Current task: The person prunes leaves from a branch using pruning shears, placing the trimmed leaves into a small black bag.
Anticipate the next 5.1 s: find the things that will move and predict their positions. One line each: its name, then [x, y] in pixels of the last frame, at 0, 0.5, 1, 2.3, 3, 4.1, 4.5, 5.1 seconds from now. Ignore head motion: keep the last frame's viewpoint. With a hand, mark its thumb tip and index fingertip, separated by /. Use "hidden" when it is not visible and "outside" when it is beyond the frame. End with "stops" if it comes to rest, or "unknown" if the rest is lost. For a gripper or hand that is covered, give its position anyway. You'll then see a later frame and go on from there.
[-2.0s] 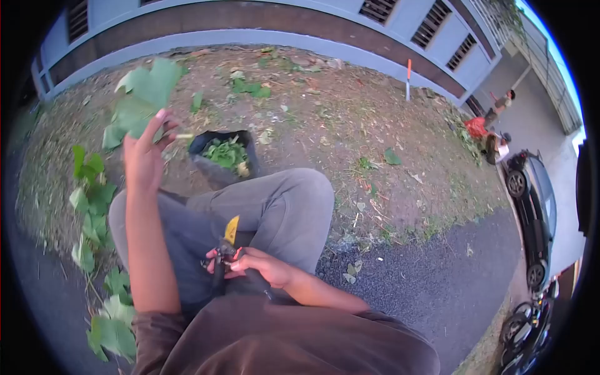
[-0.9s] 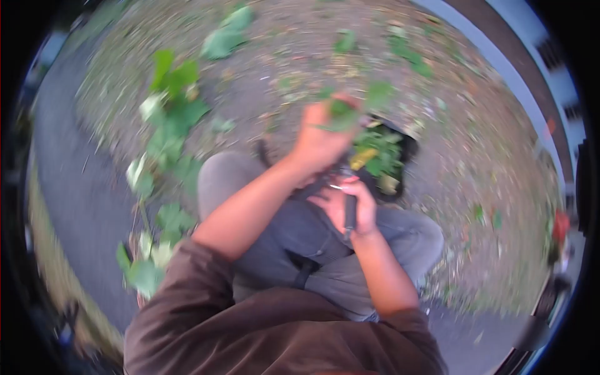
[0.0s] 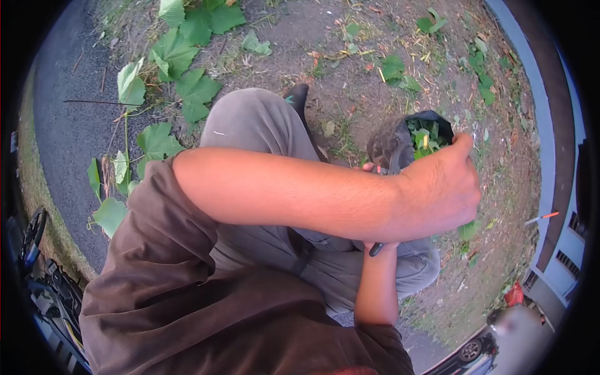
pruning shears with yellow blade: [377, 247] [378, 247] [378, 251] [450, 219] [429, 199] [432, 195] [429, 193] [426, 192]
large green leaf: [468, 230] [472, 228] [474, 232] [460, 163] [450, 140] [453, 136] [454, 127] [453, 138]
left hand: [424, 194]/[436, 184] [440, 198]/[442, 187] [456, 198]/[459, 187] [458, 184]/[461, 175] [445, 166]/[448, 156] [444, 168]/[444, 158] [451, 160]/[446, 153] [444, 169]/[442, 160]
right hand: [396, 182]/[373, 166] [394, 189]/[370, 170] [341, 129]/[317, 107] [453, 223]/[447, 209] [431, 197]/[420, 190] [432, 195]/[420, 185] [431, 192]/[417, 182] [428, 188]/[413, 182]

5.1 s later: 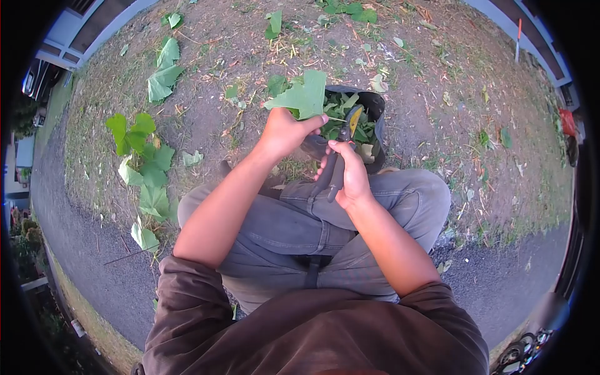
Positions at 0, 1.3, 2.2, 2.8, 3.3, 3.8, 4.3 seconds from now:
pruning shears with yellow blade: [340, 145] [333, 145] [331, 145] [354, 141] stops
large green leaf: [304, 96] [318, 122] [307, 86] [308, 104] [305, 106] [308, 102] [313, 91]
left hand: [324, 119]/[319, 115] [331, 129]/[329, 117] [310, 99]/[307, 88] [308, 119]/[310, 104] [308, 120]/[311, 109] [290, 101]/[306, 105] [305, 104]/[310, 100]
right hand: [335, 143]/[325, 150] [324, 143]/[317, 154] [327, 143]/[311, 146] [357, 140]/[331, 123] [356, 144]/[327, 124] [345, 153]/[326, 126] [351, 160]/[328, 120]

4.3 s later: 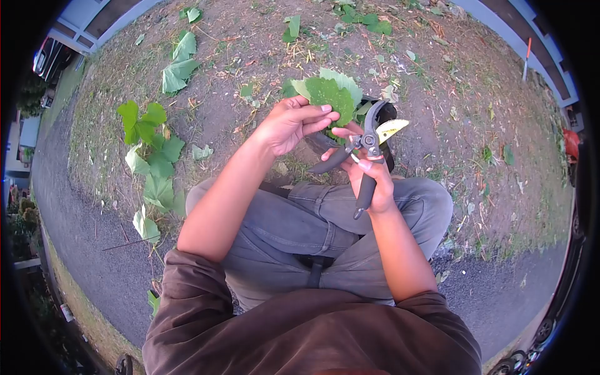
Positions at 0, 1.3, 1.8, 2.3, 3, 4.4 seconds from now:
pruning shears with yellow blade: [367, 148] [382, 142] [380, 142] [376, 143] [375, 143] [357, 148]
large green leaf: [332, 96] [347, 96] [341, 95] [346, 101] [348, 101] [333, 135]
left hand: [324, 107]/[328, 104] [319, 92]/[311, 85] [328, 104]/[326, 98] [324, 102]/[326, 99] [333, 106]/[336, 100] [323, 130]/[339, 107]
right hand: [366, 162]/[346, 124] [395, 144]/[370, 127] [394, 144]/[368, 127] [391, 146]/[361, 129] [387, 147]/[360, 130] [355, 160]/[341, 124]

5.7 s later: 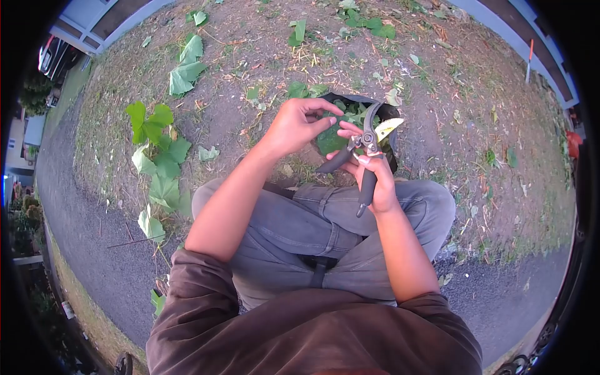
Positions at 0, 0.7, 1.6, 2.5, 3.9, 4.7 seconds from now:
pruning shears with yellow blade: [366, 147] [356, 150] [378, 143] [372, 144] stops
large green leaf: [334, 137] [325, 150] [336, 136] [327, 133] stops
left hand: [333, 122]/[339, 116] [332, 142]/[345, 107] [332, 125]/[331, 117] [322, 121]/[326, 112] stops
right hand: [364, 158]/[347, 126] [357, 161]/[340, 134] [385, 150]/[360, 121] [377, 151]/[354, 124] stops

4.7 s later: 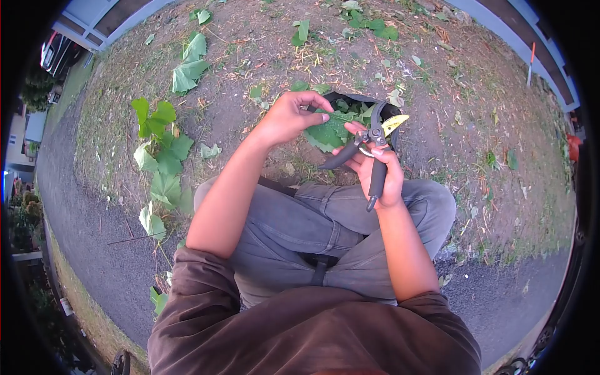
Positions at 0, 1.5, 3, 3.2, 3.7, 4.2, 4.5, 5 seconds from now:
pruning shears with yellow blade: [373, 143] [308, 241] stops
large green leaf: [330, 129] [316, 115] [341, 129] [339, 131] [341, 127] [341, 127] [343, 128] [338, 120]
left hand: [327, 118]/[328, 112] [318, 106]/[322, 98] [330, 113]/[335, 106] [332, 117]/[335, 108] [337, 118]/[338, 108] [330, 119]/[334, 113] [336, 124]/[339, 117] [328, 116]/[333, 109]
right hand: [379, 150]/[356, 124] [321, 169]/[333, 139] [363, 129]/[357, 119] [353, 128]/[352, 117] [353, 122]/[350, 114] [357, 127]/[350, 115] [351, 131]/[350, 121] [356, 123]/[347, 110]

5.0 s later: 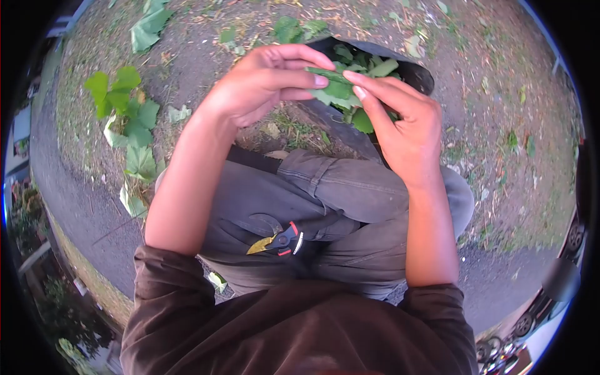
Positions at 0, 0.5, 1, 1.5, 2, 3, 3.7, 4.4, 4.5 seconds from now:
pruning shears with yellow blade: [290, 240] [290, 240] [290, 240] [290, 240] [290, 241] [398, 183] hidden [462, 302] [445, 291]
large green leaf: [335, 86] [348, 91] [337, 84] [299, 66] [301, 73] [303, 89] [465, 199] [263, 75] [234, 81]
left hand: [319, 80]/[328, 66] [335, 91]/[341, 80] [317, 86]/[328, 73] [300, 71]/[316, 55] [320, 81]/[331, 73] [308, 96]/[310, 79] [351, 214]/[382, 141] [221, 95]/[227, 72] [206, 108]/[207, 93]
right hand: [365, 94]/[352, 73] [352, 101]/[350, 81] [350, 95]/[347, 79] [313, 203]/[324, 160] [295, 280]/[305, 217] [439, 213]/[368, 186] unknown

